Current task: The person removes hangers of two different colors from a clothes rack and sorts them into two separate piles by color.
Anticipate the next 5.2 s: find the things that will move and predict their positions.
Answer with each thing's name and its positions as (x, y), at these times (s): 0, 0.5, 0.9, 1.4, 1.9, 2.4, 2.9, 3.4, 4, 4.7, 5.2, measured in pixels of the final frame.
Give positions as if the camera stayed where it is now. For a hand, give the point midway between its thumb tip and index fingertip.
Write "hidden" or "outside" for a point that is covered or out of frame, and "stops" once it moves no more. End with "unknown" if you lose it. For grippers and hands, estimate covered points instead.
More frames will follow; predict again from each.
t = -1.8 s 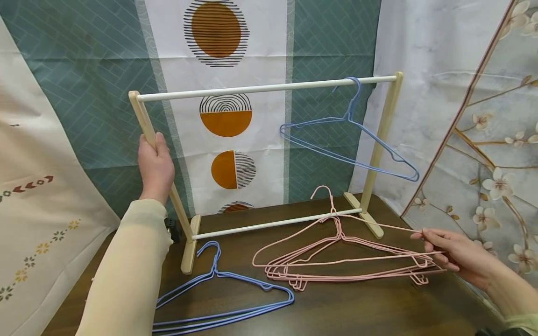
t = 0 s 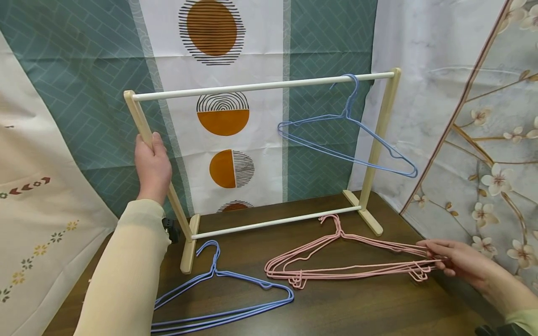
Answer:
blue wire hanger: (345, 137) (345, 137) (345, 137) (345, 137) (345, 137) (344, 140) (342, 139) (330, 140) (319, 127) (296, 161) (278, 194)
right hand: (418, 246) (425, 243) (426, 232) (420, 198) (415, 168) (403, 168) (408, 156) (398, 151) (389, 148) (365, 175) (342, 200)

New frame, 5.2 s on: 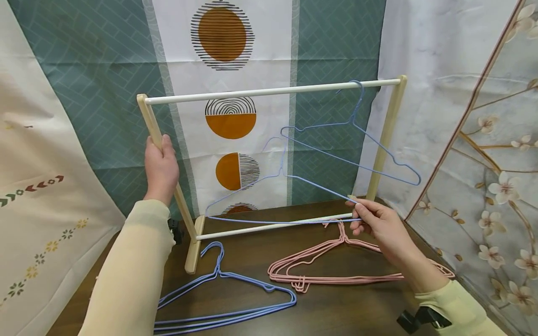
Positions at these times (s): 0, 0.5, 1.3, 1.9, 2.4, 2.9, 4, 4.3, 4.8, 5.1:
blue wire hanger: (283, 197) (254, 231) (223, 273) (220, 281) (219, 288) stops
right hand: (347, 204) (321, 232) (286, 267) (277, 279) (273, 285) (276, 277) (368, 185) (393, 173) (418, 167) (418, 167)

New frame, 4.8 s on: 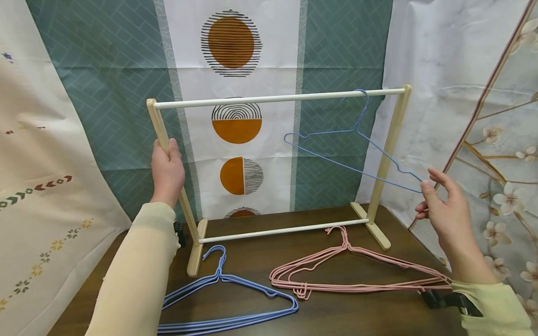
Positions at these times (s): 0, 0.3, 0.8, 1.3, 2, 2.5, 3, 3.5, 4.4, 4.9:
blue wire hanger: (355, 150) (355, 149) (354, 149) (355, 151) (352, 150) (348, 144) (333, 155) (298, 192) (239, 260) (225, 284)
right hand: (423, 175) (422, 175) (415, 175) (407, 176) (404, 175) (405, 173) (394, 183) (362, 211) (302, 260) (285, 279)

